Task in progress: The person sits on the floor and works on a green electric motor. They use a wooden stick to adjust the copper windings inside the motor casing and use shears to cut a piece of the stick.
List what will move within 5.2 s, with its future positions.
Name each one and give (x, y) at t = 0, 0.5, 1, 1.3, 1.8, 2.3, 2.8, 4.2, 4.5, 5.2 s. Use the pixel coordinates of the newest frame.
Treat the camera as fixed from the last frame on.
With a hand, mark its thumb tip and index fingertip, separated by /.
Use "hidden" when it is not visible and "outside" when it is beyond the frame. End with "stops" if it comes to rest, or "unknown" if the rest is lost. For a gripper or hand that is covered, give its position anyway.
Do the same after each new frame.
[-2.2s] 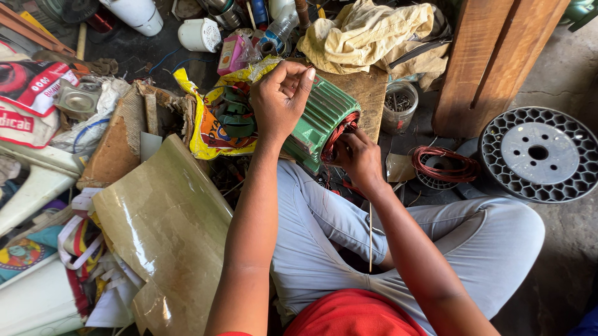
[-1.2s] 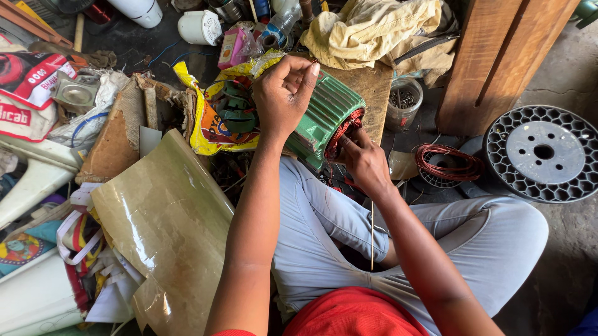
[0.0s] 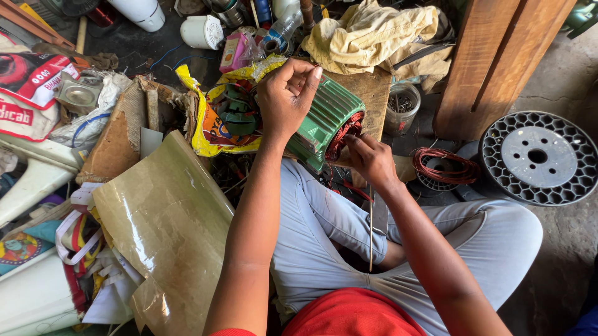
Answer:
thin wooden stick: (371, 220) (371, 220) (371, 220) (371, 220) (371, 220) (371, 220) (411, 244) (412, 191) (409, 189) (403, 188)
right hand: (350, 147)/(344, 137) (352, 158)/(345, 137) (350, 156)/(342, 139) (351, 154)/(344, 137) (359, 155)/(354, 141) (365, 202)/(370, 191) (402, 239)/(387, 209) (363, 168)/(345, 136) (363, 166)/(346, 136) (364, 163)/(347, 136)

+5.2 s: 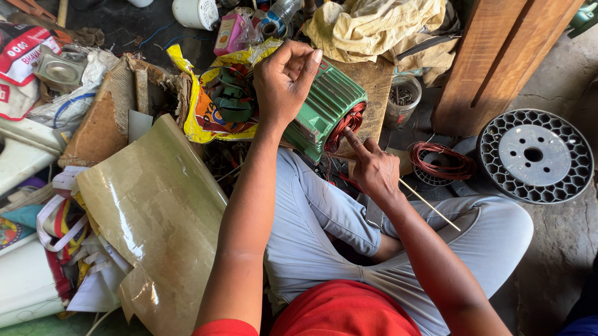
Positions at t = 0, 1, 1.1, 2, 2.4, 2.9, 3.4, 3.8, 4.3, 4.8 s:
thin wooden stick: (404, 183) (400, 182) (399, 181) (403, 186) (402, 185) (413, 190) (410, 187) (428, 191) (415, 188) (417, 182)

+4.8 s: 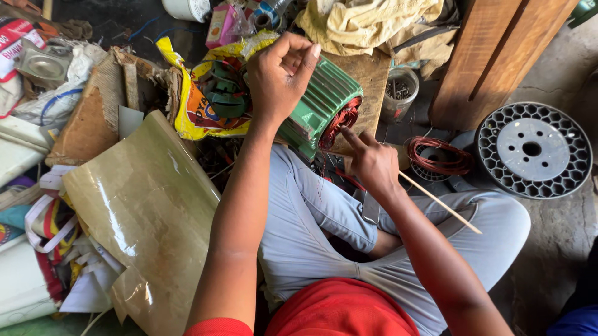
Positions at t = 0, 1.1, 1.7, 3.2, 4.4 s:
thin wooden stick: (414, 184) (401, 183) (415, 193) (413, 171) (404, 183)
right hand: (356, 153)/(342, 127) (357, 155)/(338, 125) (352, 141)/(341, 126) (360, 142)/(345, 128) (354, 157)/(344, 128)

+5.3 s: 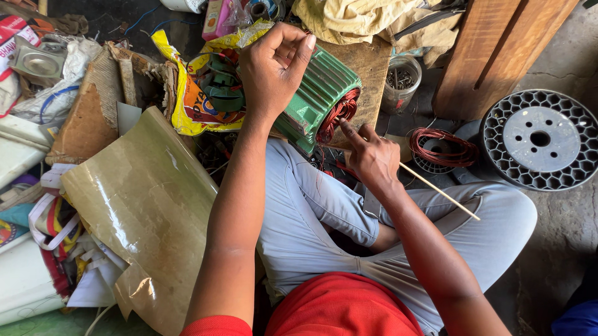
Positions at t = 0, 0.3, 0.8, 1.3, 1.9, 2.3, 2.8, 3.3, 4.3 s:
thin wooden stick: (411, 171) (432, 167) (407, 172) (408, 172) (425, 171) (400, 172) (423, 168) (404, 180) (411, 180)

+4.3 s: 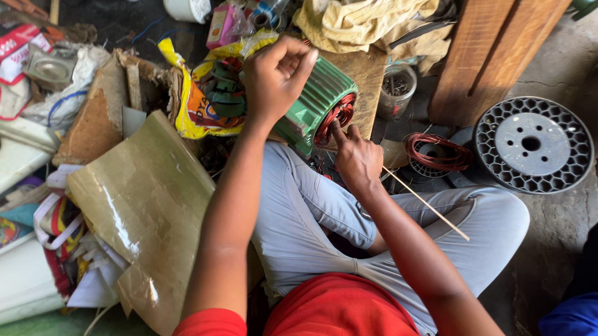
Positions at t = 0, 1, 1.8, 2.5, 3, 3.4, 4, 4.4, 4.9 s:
thin wooden stick: (403, 184) (440, 222) (432, 248) (408, 221) (399, 213) (392, 207) (382, 197) (386, 198) (391, 199)
left hand: (314, 51)/(306, 57) (341, 139)/(318, 100) (288, 111)/(275, 79) (333, 169)/(310, 130) (323, 168)/(307, 130) (316, 171)/(312, 133) (327, 163)/(312, 136) stops
right hand: (350, 148)/(334, 118) (470, 191)/(481, 174) (427, 211)/(416, 186) (371, 191)/(355, 166) (335, 164)/(322, 130) (330, 163)/(322, 129) (331, 160)/(320, 130) (329, 156)/(317, 130) (329, 146)/(317, 129)

